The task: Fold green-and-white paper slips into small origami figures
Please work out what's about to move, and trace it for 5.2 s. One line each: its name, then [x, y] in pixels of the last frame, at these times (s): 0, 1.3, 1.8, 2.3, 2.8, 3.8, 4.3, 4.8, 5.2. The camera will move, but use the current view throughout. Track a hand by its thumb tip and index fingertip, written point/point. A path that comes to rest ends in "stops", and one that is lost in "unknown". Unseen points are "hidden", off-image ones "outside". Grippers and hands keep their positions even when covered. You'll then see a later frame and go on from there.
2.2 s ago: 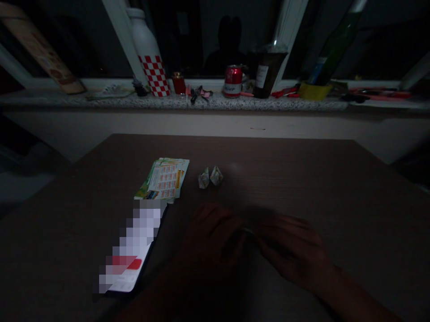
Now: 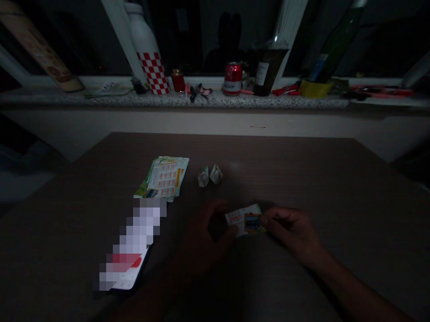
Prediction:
green-and-white printed paper slip: [245, 221] [246, 224] [248, 221] [250, 223] [247, 230] [244, 232] [244, 231] [243, 229] [243, 227]
left hand: [234, 229]/[230, 209] [251, 244]/[244, 219] [235, 227]/[234, 203] [222, 241]/[248, 226] [227, 247]/[244, 247] [231, 243]/[240, 245] [236, 231]/[237, 232] [237, 224]/[238, 228] [237, 224]/[236, 228]
right hand: [261, 219]/[260, 229] [253, 230]/[245, 223] [258, 219]/[249, 215] [261, 217]/[255, 200] [260, 224]/[248, 212] [251, 243]/[237, 224] [253, 241]/[244, 236] [251, 239]/[246, 238] [251, 240]/[249, 241]

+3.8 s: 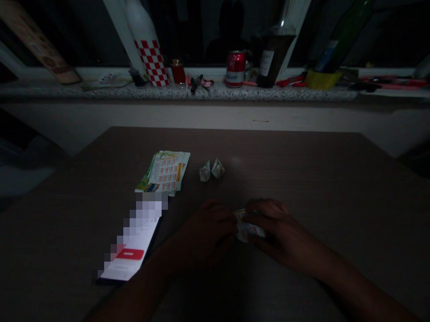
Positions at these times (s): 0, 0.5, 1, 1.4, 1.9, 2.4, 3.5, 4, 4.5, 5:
left hand: [233, 237]/[242, 239] [238, 226]/[239, 226] [239, 219]/[239, 222] [239, 218]/[238, 222] [239, 218]/[238, 221] [239, 219]/[237, 221] [242, 224]/[238, 220] [240, 230]/[238, 222] [237, 227]/[239, 220] [235, 226]/[240, 222]
right hand: [253, 237]/[239, 219] [254, 236]/[246, 230] [253, 233]/[248, 232] [253, 234]/[251, 235] [254, 235]/[245, 225] [252, 233]/[241, 223] [252, 235]/[240, 222] [251, 234]/[240, 222] [252, 234]/[239, 217] [251, 235]/[240, 220]

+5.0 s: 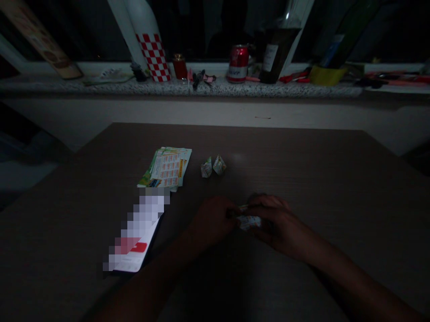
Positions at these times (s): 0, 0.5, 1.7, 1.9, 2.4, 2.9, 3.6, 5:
green-and-white printed paper slip: [247, 219] [247, 220] [249, 213] [250, 215] [253, 218] [252, 218] [256, 212] [242, 224]
left hand: [236, 221]/[241, 217] [237, 221]/[240, 214] [238, 218]/[239, 220] [246, 224]/[246, 227] [254, 229]/[248, 233] [241, 217]/[238, 220] [243, 211]/[242, 200] [235, 238]/[243, 239]
right hand: [252, 230]/[241, 216] [253, 230]/[241, 219] [262, 224]/[259, 224] [261, 229]/[258, 231] [259, 235]/[262, 244] [261, 236]/[262, 242] [272, 211]/[272, 217] [250, 225]/[245, 223]

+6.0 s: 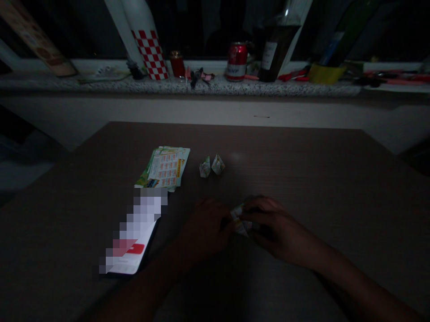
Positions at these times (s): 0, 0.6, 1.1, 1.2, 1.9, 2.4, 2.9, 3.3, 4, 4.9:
left hand: [235, 223]/[230, 227] [233, 220]/[229, 225] [235, 220]/[231, 225] [235, 221]/[231, 225] [234, 220]/[229, 225] [242, 227]/[231, 223] [221, 223]/[221, 221] [237, 227]/[236, 227] [244, 229]/[244, 232] [232, 216]/[230, 222]
right hand: [254, 233]/[240, 224] [247, 231]/[239, 222] [251, 232]/[237, 223] [251, 232]/[237, 224] [246, 230]/[237, 222] [247, 232]/[235, 221] [248, 236]/[236, 223] [249, 229]/[243, 228] [258, 233]/[249, 235] [265, 237]/[259, 236]

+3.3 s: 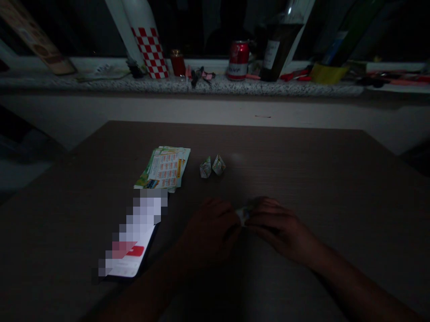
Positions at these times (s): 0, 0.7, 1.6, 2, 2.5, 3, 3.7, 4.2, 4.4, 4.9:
green-and-white printed paper slip: [243, 216] [250, 225] [248, 225] [250, 222] [248, 225] [258, 222] [253, 225] [240, 230] stops
left hand: [238, 229]/[238, 229] [246, 231]/[246, 235] [234, 218]/[232, 225] [239, 224]/[239, 222] [234, 223]/[235, 224] [222, 215]/[223, 214] [234, 227]/[236, 232] [228, 227]/[225, 222] [235, 253]/[241, 234] [234, 246]/[235, 239]
right hand: [251, 231]/[245, 231] [260, 236]/[251, 238] [268, 240]/[262, 240] [266, 227]/[261, 227] [266, 235]/[262, 238] [280, 225]/[277, 227] [267, 219]/[262, 220] [250, 232]/[243, 233] [252, 240]/[241, 234] [253, 245]/[241, 237]

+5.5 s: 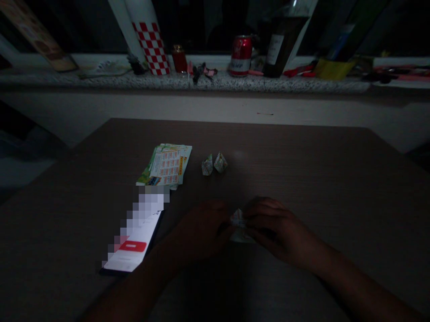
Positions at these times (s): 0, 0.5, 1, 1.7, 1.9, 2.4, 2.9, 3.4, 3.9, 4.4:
green-and-white printed paper slip: [239, 226] [238, 227] [239, 227] [238, 227] [237, 227] [242, 228] [239, 228] [238, 227] [241, 223] [251, 222]
left hand: [232, 228]/[229, 232] [226, 230]/[221, 232] [228, 223]/[224, 224] [227, 220]/[222, 221] [228, 220]/[222, 223] [241, 227]/[223, 224] [226, 224]/[213, 224] [215, 224]/[212, 226] [223, 229]/[225, 225] [238, 227]/[237, 226]
right hand: [250, 231]/[243, 231] [247, 234]/[245, 233] [248, 228]/[244, 229] [242, 228]/[241, 224] [245, 229]/[241, 225] [256, 231]/[244, 223] [255, 231]/[243, 223] [260, 232]/[247, 222] [249, 232]/[238, 207] [253, 224]/[252, 206]

